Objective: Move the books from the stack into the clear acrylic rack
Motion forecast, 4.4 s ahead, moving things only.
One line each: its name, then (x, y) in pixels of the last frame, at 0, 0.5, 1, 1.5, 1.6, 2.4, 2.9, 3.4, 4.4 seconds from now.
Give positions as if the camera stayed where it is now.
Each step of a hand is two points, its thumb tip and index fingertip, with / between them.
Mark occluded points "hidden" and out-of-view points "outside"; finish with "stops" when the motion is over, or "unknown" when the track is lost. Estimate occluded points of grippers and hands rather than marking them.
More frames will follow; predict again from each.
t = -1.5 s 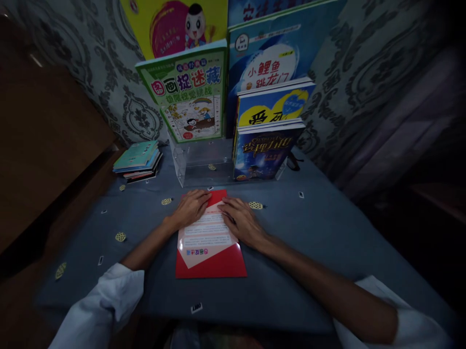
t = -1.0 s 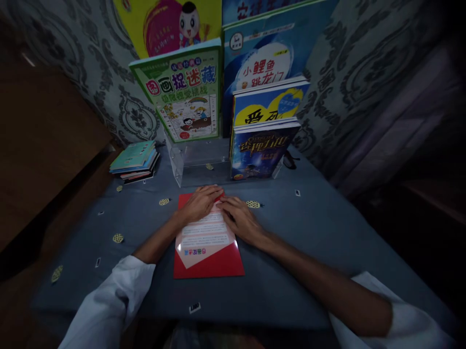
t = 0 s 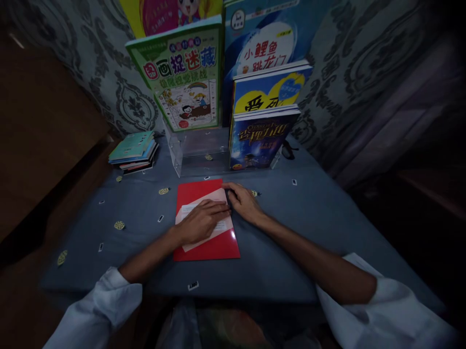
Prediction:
left hand: (219, 219)/(233, 215) (223, 264)/(242, 255) (212, 247)/(234, 241) (199, 216)/(208, 205) (185, 196)/(191, 188) (168, 222)/(179, 211) (165, 254)/(177, 239) (199, 257)/(213, 244) (206, 259)/(216, 247)
right hand: (229, 193)/(217, 186) (227, 194)/(216, 187) (224, 197)/(214, 191) (219, 202)/(211, 197) (219, 202)/(212, 198) (219, 203)/(212, 200) (223, 221)/(215, 214) (228, 232)/(217, 224) (222, 249)/(206, 242)

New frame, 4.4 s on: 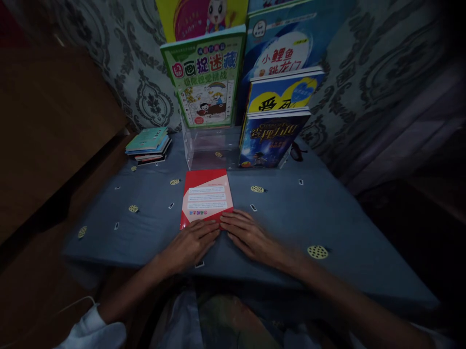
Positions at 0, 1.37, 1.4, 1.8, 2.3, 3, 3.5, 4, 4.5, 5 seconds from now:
red children's picture book: (207, 197) (207, 197) (207, 197) (207, 197) (207, 197) (207, 197) (207, 197) (207, 203) (208, 215) (207, 221)
left hand: (213, 241)/(223, 232) (203, 179)/(207, 175) (202, 179)/(206, 174) (199, 178)/(201, 174) (198, 178)/(200, 174) (198, 178)/(199, 172) (193, 183)/(197, 175) (191, 199)/(196, 189) (190, 214)/(196, 202) (189, 270)/(192, 233)
right hand: (229, 234)/(214, 227) (208, 182)/(203, 175) (208, 182)/(203, 174) (211, 182)/(209, 173) (215, 181)/(215, 172) (215, 181)/(216, 172) (218, 185)/(217, 175) (221, 198)/(217, 186) (226, 219)/(218, 202) (237, 277)/(225, 238)

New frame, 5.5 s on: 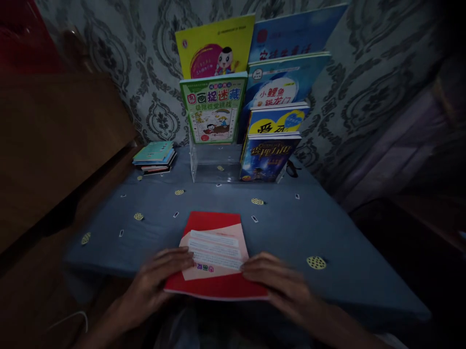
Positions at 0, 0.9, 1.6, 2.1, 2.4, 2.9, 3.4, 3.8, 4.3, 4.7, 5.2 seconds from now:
red children's picture book: (215, 252) (215, 198) (214, 213) stops
left hand: (183, 288)/(196, 261) (193, 200)/(192, 197) (197, 203)/(198, 194) (209, 199)/(209, 189) (218, 198)/(220, 190) (229, 196)/(233, 188) (230, 198)/(235, 193) (233, 212)/(240, 205) (236, 253)/(246, 239) (236, 255)/(243, 237) (230, 213)/(235, 204)
right hand: (255, 288)/(238, 274) (235, 206)/(233, 211) (230, 214)/(224, 210) (231, 214)/(224, 209) (231, 215)/(224, 209) (232, 215)/(224, 208) (239, 208)/(232, 195) (244, 203)/(239, 192) (241, 204)/(232, 200) stops

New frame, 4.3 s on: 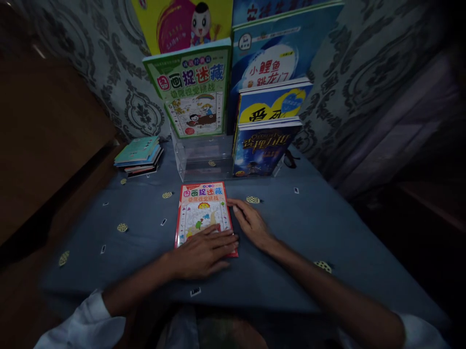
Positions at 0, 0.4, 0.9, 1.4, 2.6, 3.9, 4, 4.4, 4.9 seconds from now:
left hand: (230, 266)/(241, 247) (230, 268)/(237, 245) (222, 217)/(227, 205) (205, 202)/(207, 192) (190, 199)/(191, 190) (203, 247)/(208, 232) (200, 245)/(204, 236) (200, 245)/(206, 228) (200, 246)/(206, 226)
right hand: (234, 207)/(223, 202) (232, 209)/(222, 205) (233, 210)/(223, 202) (231, 212)/(220, 205) (227, 218)/(218, 215) (203, 220)/(194, 214) (188, 221)/(180, 214) (185, 202)/(182, 191) (208, 211)/(215, 194)

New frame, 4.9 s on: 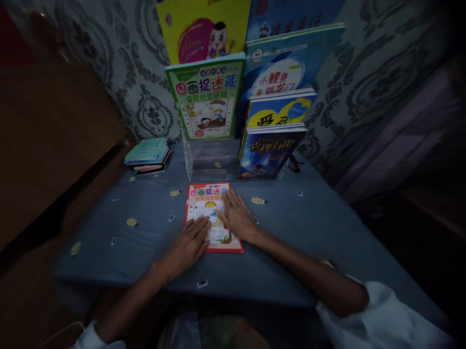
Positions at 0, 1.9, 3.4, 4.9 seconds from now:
red children's picture book: (212, 216) (212, 202) (223, 234) (204, 94)
right hand: (215, 210)/(221, 194) (226, 204)/(225, 179) (234, 213)/(226, 207) (224, 88)/(225, 98)

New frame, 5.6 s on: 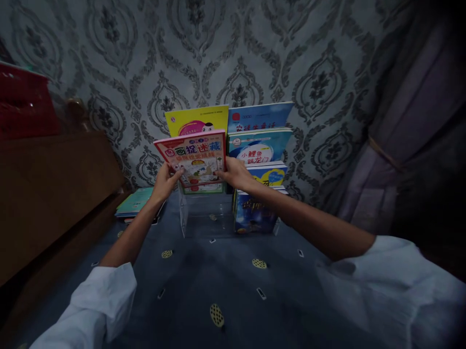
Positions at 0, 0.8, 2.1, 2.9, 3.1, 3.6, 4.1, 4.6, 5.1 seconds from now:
right hand: (217, 173)/(215, 167) (227, 152)/(221, 153) (216, 152)/(208, 136) (222, 149)/(208, 138) (223, 146)/(212, 138) (223, 146)/(213, 139) (224, 146)/(213, 142) (224, 146)/(213, 140) (220, 178)/(223, 154)

